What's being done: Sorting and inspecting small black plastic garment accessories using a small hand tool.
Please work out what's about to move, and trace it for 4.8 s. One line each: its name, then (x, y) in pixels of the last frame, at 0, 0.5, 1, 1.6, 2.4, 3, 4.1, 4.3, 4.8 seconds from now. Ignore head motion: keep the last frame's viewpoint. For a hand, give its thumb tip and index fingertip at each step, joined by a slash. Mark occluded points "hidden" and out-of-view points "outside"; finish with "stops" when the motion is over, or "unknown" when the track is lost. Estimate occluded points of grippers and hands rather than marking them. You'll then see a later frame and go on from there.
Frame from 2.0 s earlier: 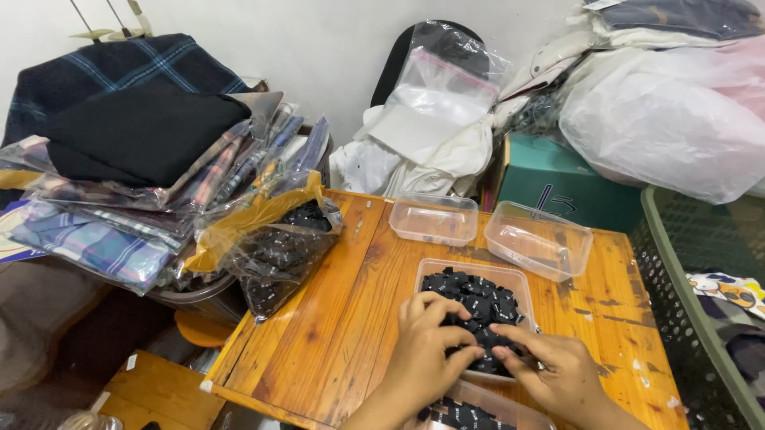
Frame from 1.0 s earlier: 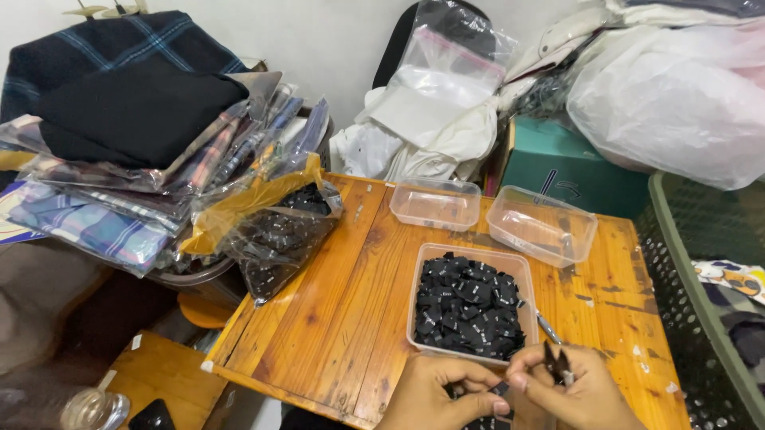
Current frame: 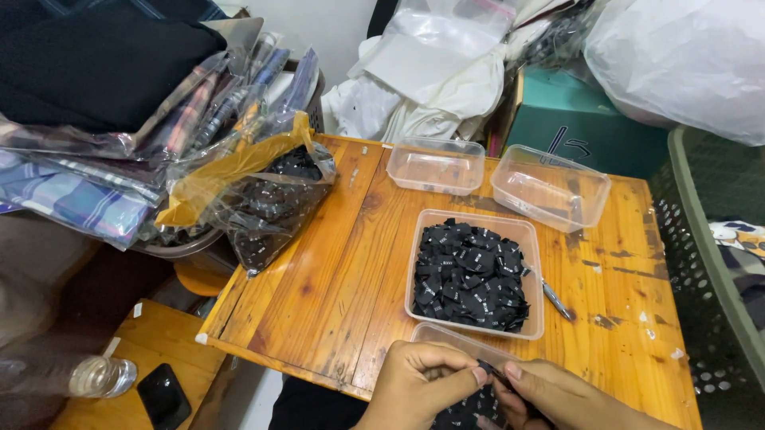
black thread snips: (504, 381) (500, 378) (500, 377) (499, 375) (498, 375) (498, 370) (533, 329) (535, 343) (535, 347)
small black fabric label: (486, 371) (485, 371) (485, 370) (484, 370) (484, 368) (482, 364) (482, 356) (488, 367) (483, 358)
left hand: (485, 375)/(487, 373) (485, 373)/(485, 371) (484, 373)/(484, 370) (484, 372)/(484, 372) (482, 371)/(485, 369) (482, 367)/(482, 367) (477, 363)/(472, 361) (482, 370)/(474, 373) (472, 352)/(473, 355)
right hand: (497, 364)/(515, 406) (496, 363)/(520, 407) (495, 359)/(518, 403) (496, 359)/(516, 402) (495, 356)/(517, 399) (497, 351)/(514, 398) (507, 336)/(505, 348) (501, 349)/(485, 343) (496, 355)/(494, 362)

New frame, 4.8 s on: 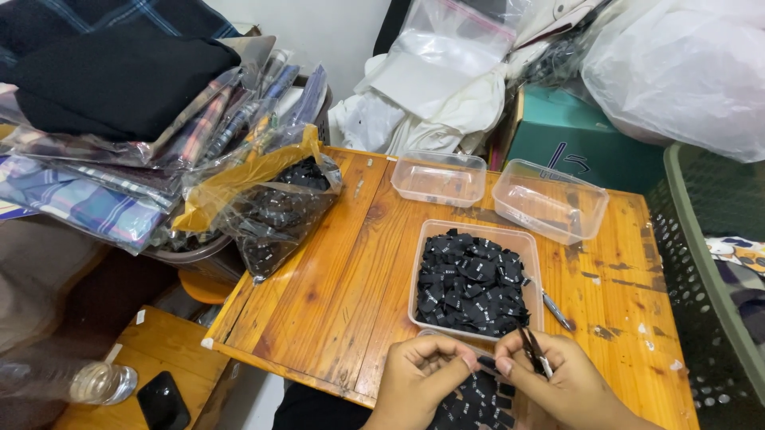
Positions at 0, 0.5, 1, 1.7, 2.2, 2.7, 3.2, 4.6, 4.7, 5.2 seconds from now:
black thread snips: (535, 352) (532, 354) (532, 358) (530, 357) (519, 363) (500, 371) stops
small black fabric label: (485, 362) (486, 359) (493, 383) (495, 376) (478, 356) stops
left hand: (475, 356)/(476, 359) (488, 366)/(486, 357) (499, 384)/(487, 395) (497, 380)/(500, 373) (479, 359)/(491, 361) (478, 359)/(484, 359) stops
right hand: (498, 360)/(496, 367) (496, 363)/(502, 372) (493, 371)/(492, 378) (497, 361)/(494, 372) (514, 340)/(498, 377) (497, 356)/(506, 391) (498, 357)/(504, 394) (497, 356)/(485, 395) (494, 356)/(491, 397) (495, 357)/(498, 398)

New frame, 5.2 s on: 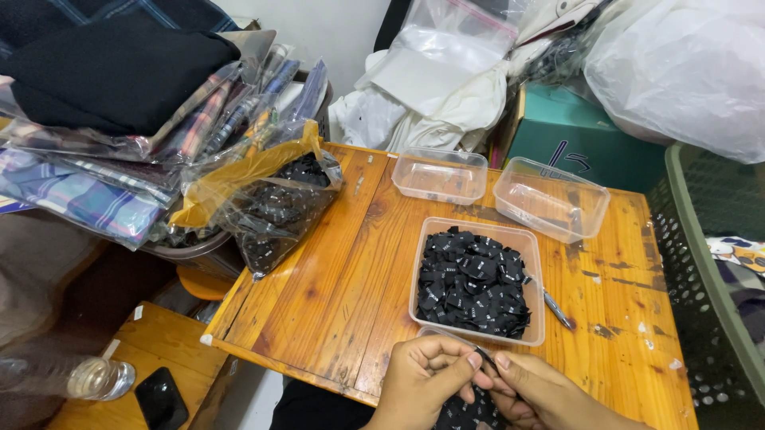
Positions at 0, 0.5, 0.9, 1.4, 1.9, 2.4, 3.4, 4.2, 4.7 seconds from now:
black thread snips: (497, 368) (496, 367) (497, 367) (496, 368) (496, 367) (496, 366) (494, 366) (520, 354) (533, 348)
left hand: (479, 357)/(485, 362) (480, 358)/(483, 363) (481, 359)/(484, 365) (481, 359)/(484, 365) (482, 360)/(483, 366) (481, 361)/(481, 371) (480, 368)/(480, 372) (465, 357)/(481, 359) (449, 307)/(458, 295)
right hand: (495, 357)/(498, 398) (495, 352)/(505, 390) (493, 354)/(493, 397) (493, 353)/(495, 396) (493, 352)/(505, 391) (495, 353)/(504, 392) (492, 356)/(506, 397) (518, 330)/(512, 371) (532, 323)/(522, 363)

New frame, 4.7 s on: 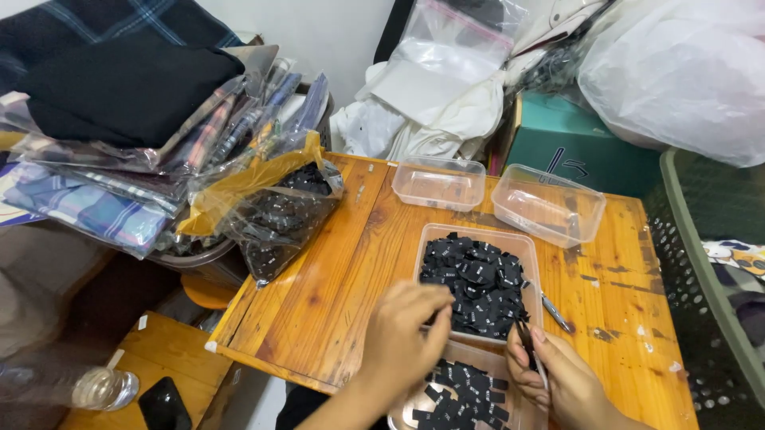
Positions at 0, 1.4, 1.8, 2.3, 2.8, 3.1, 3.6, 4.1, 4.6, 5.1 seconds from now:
left hand: (447, 311)/(457, 299) (458, 302)/(458, 298) (447, 302)/(446, 311) (413, 281)/(418, 287) (424, 282)/(430, 275) (443, 304)/(463, 297) (425, 306)/(432, 315) (445, 316)/(449, 323) (431, 290)/(448, 267) (471, 349)/(459, 335)

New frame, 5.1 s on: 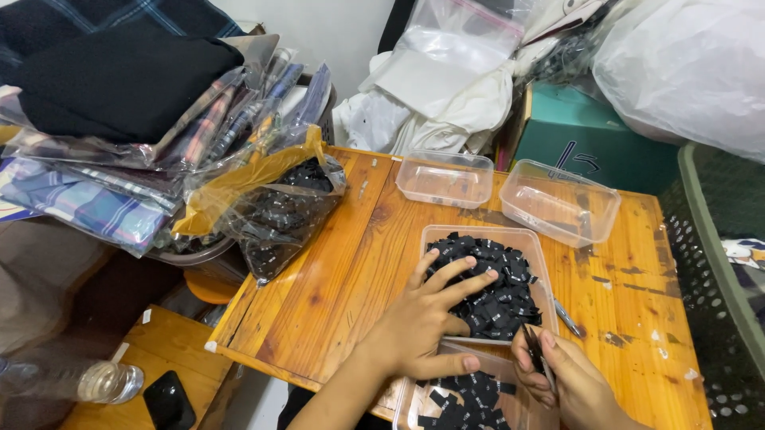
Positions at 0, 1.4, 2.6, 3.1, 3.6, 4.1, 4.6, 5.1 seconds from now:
black thread snips: (538, 355) (619, 331) (612, 311) (594, 310) (589, 309) (582, 312) (581, 305) (577, 308)
left hand: (480, 365)/(467, 344) (479, 289)/(486, 277) (497, 296)/(485, 305) (495, 294)/(530, 290) (507, 325)/(491, 312) (472, 316)/(486, 285) (457, 282)/(484, 271) (474, 268)/(480, 258)
right hand: (539, 330)/(521, 369) (642, 314)/(596, 345) (635, 294)/(588, 320) (615, 291)/(573, 318) (609, 293)/(570, 318) (600, 295)/(563, 322) (597, 289)/(564, 313) (592, 288)/(561, 313)

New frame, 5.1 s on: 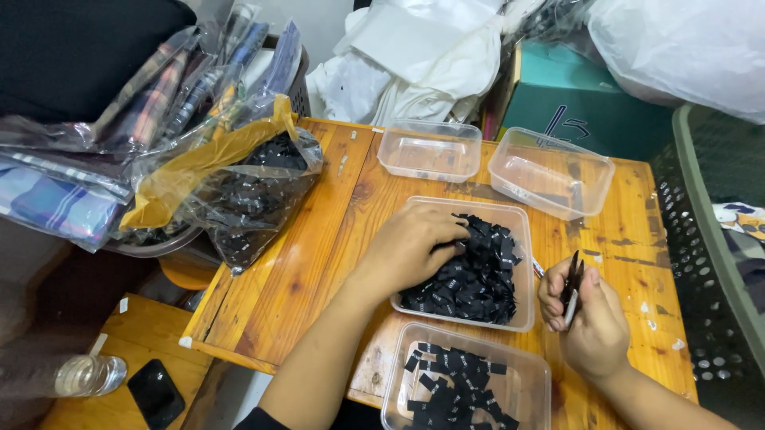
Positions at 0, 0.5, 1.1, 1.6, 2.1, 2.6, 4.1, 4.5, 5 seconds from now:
black thread snips: (571, 289) (571, 289) (570, 289) (570, 289) (569, 288) (568, 288) (567, 288) (563, 289) (553, 292)
left hand: (462, 249)/(468, 238) (460, 242)/(463, 242) (464, 239)/(465, 237) (466, 233)/(447, 244) (454, 226)/(456, 227) (451, 228)/(458, 224) (474, 256)/(466, 260) (478, 251)/(478, 257) (493, 266)/(494, 273)
right hand: (587, 269)/(554, 294) (586, 267)/(552, 294) (587, 265)/(550, 295) (587, 267)/(551, 294) (585, 266)/(551, 295) (585, 265)/(550, 294) (582, 265)/(549, 293) (577, 264)/(548, 292) (504, 297)/(511, 278)

